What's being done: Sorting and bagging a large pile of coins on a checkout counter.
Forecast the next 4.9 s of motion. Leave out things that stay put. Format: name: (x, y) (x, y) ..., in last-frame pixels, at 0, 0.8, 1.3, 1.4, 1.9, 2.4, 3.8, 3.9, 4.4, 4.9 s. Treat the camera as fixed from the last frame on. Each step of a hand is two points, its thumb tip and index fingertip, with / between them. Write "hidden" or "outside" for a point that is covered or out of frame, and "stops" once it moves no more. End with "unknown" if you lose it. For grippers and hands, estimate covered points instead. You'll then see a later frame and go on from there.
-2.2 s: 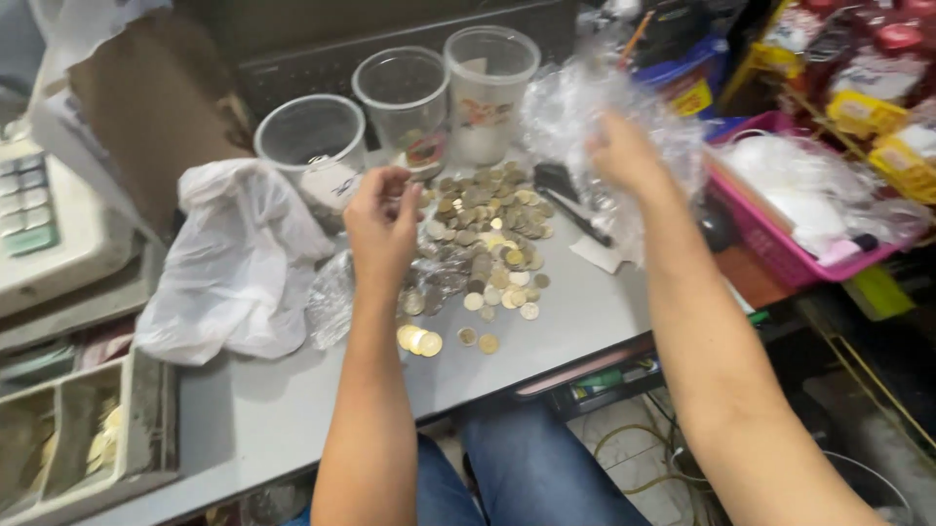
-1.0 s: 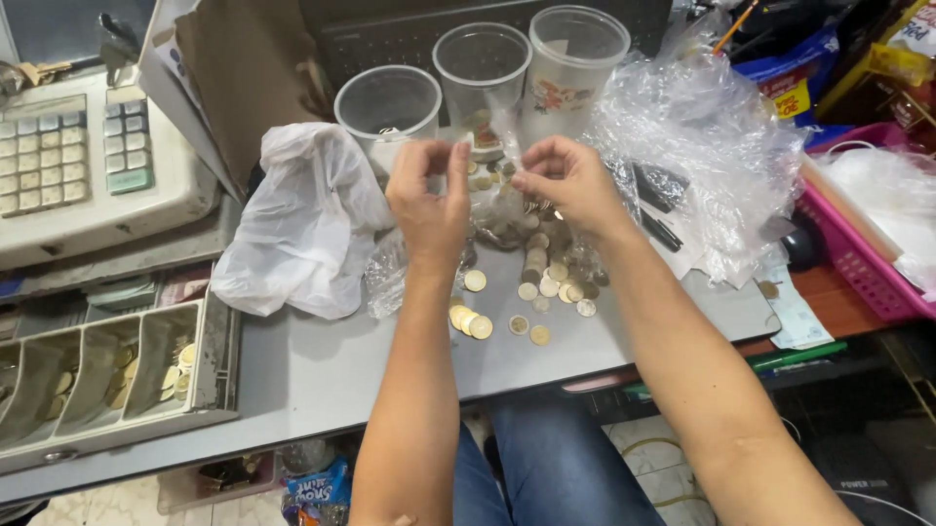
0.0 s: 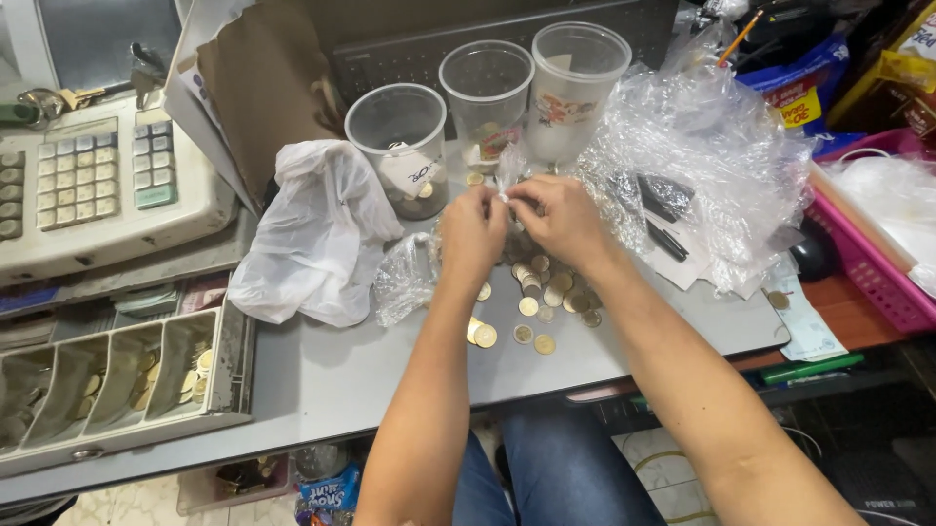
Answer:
right hand: (511, 200)/(505, 197) (519, 204)/(525, 207) (509, 203)/(501, 202) (509, 207)/(504, 202) (516, 206)/(520, 205) (515, 202)/(515, 201) (509, 204)/(512, 206) (510, 199)/(512, 201) (504, 207)/(497, 203) (520, 190)/(515, 193)

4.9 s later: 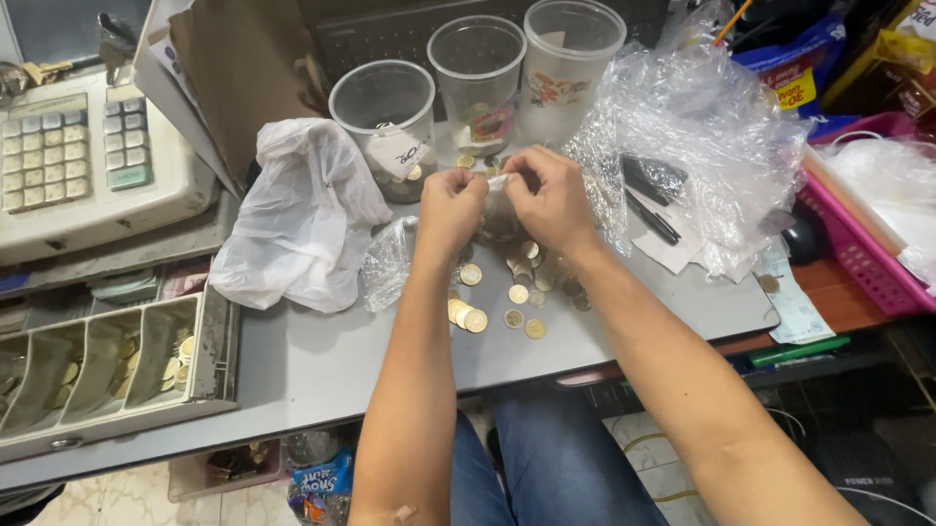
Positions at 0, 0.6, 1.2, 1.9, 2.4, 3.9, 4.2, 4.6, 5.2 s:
clear plastic coin bag: (499, 215) (497, 218) (496, 217) (490, 222) (498, 204) (524, 195) (521, 198) (516, 208) (516, 219)
left hand: (482, 189)/(492, 191) (483, 190)/(487, 196) (481, 188)/(485, 192) (480, 189)/(485, 194) (526, 195)/(508, 161) (498, 188)/(496, 168) (489, 182)/(489, 179) (484, 170)/(481, 166) (525, 178)/(471, 124)
right hand: (512, 173)/(507, 177) (505, 176)/(498, 175) (500, 181)/(494, 183) (490, 196)/(485, 182) (542, 137)/(539, 137) (546, 130)/(543, 140) (554, 125)/(551, 139) (512, 152)/(512, 165) (482, 180)/(495, 191)

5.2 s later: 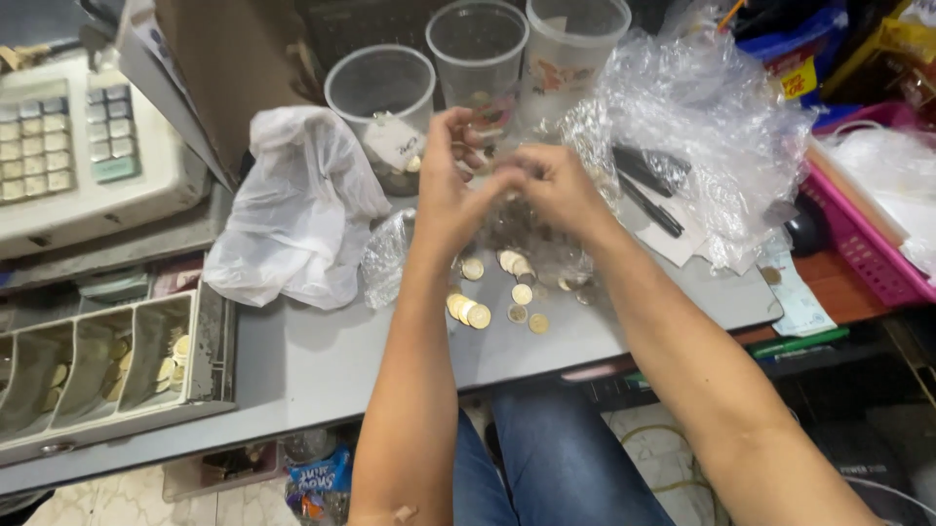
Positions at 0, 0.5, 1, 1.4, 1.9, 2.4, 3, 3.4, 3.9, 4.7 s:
clear plastic coin bag: (526, 212) (541, 147) (564, 192) (617, 115) (680, 101) (674, 106) (654, 120) hidden hidden hidden
clear plastic coin bag: hidden hidden hidden hidden hidden (455, 236) (443, 251) (470, 209) (484, 210) (488, 217)
left hand: (529, 169)/(473, 114) (516, 188)/(524, 183) (494, 166)/(500, 149) (498, 166)/(499, 174) (476, 152)/(481, 152) (365, 126)/(399, 123) (291, 159)/(366, 136) (452, 141)/(450, 148) (479, 173)/(479, 169) (478, 175)/(477, 178)
right hand: (485, 172)/(498, 183) (555, 33)/(545, 43) (597, 179)/(615, 181) (665, 40)/(681, 6) (672, 119)/(679, 82) (672, 103)/(681, 88) (450, 264)/(446, 260) (486, 182)/(498, 151) (486, 183)/(479, 166) (492, 173)/(489, 177)

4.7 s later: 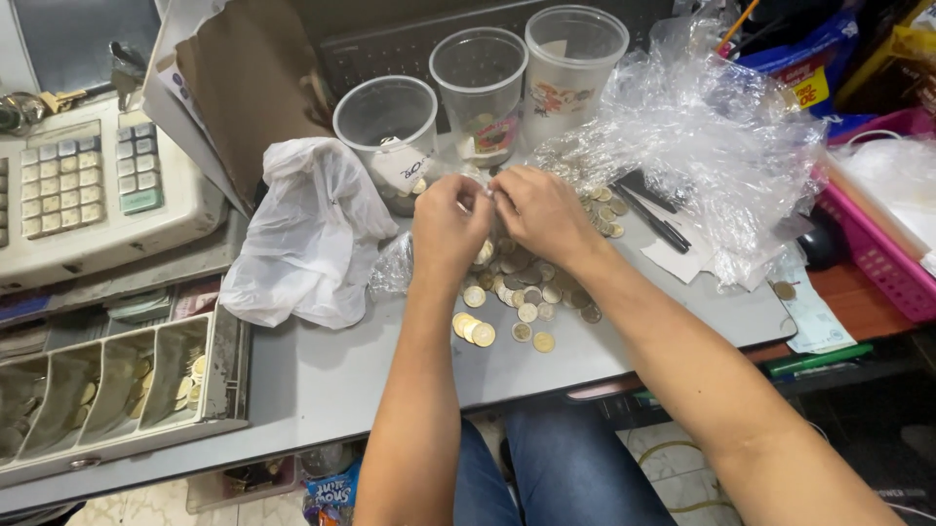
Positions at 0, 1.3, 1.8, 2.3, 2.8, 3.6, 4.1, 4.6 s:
clear plastic coin bag: (491, 237) (487, 247) (487, 246) (481, 244) (488, 232) (492, 228) (493, 230) (524, 204)
left hand: (482, 195)/(482, 198) (473, 200)/(478, 206) (476, 204)/(482, 208) (471, 199)/(478, 205) (477, 190)/(483, 199) (477, 187)/(488, 197) (493, 181)/(498, 185) (519, 201)/(508, 211)
right hand: (497, 193)/(495, 196) (486, 197)/(487, 195) (498, 194)/(496, 194) (493, 201)/(485, 196) (498, 185)/(498, 185) (491, 183)/(492, 182) (502, 170)/(503, 168) (613, 92)/(611, 85)

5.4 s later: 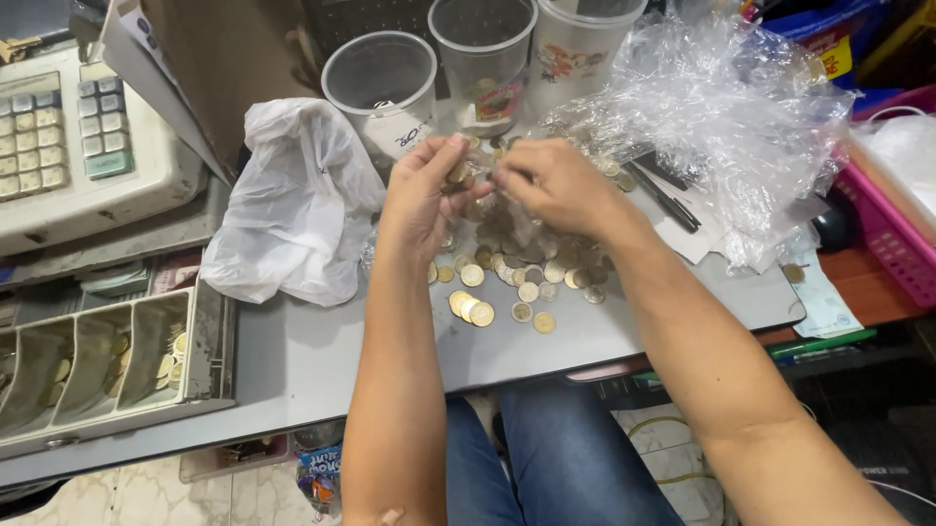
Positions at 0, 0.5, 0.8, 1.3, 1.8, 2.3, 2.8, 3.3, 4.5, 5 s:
clear plastic coin bag: (480, 183) (508, 166) (517, 171) (500, 170) (510, 146) (513, 147) (545, 138) (590, 97) (717, 103) hidden
clear plastic coin bag: (370, 248) (370, 248) (370, 248) (370, 248) (370, 248) (370, 248) (370, 248) (370, 248) (437, 223) (476, 197)
left hand: (463, 140)/(465, 147) (490, 169)/(480, 142) (490, 171)/(489, 176) (453, 137)/(454, 150) (447, 112)/(455, 136) (448, 129)/(457, 150) (546, 188)/(534, 163) (501, 169)/(506, 165) (437, 207)/(429, 188) (441, 173)/(430, 170)
right hand: (495, 172)/(505, 191) (530, 124)/(515, 114) (536, 116)/(520, 123) (528, 125)/(518, 129) (576, 100)/(544, 82) (540, 124)/(541, 93) (537, 122)/(527, 127) (661, 31)/(660, 32) (556, 96)/(554, 82) (494, 172)/(491, 173)

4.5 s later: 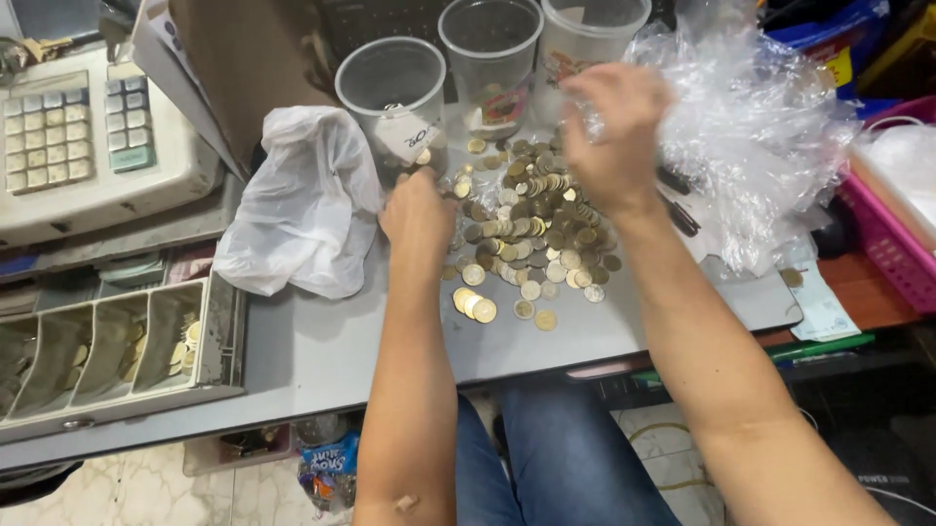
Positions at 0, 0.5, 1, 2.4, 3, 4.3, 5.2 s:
clear plastic coin bag: (443, 222) (483, 197) (493, 199) (506, 205) (514, 205) (506, 211) (504, 210)
left hand: (444, 208)/(436, 189) (448, 174)/(438, 171) (471, 168)/(480, 158) (496, 161)/(498, 161) (498, 167)/(502, 166) (483, 172)/(485, 177) (477, 164)/(484, 169)
right hand: (561, 102)/(559, 88) (500, 175)/(497, 175) (502, 163)/(499, 160) (503, 159)/(489, 147) (508, 170)/(514, 166) (502, 170)/(506, 171) (500, 168)/(494, 165)

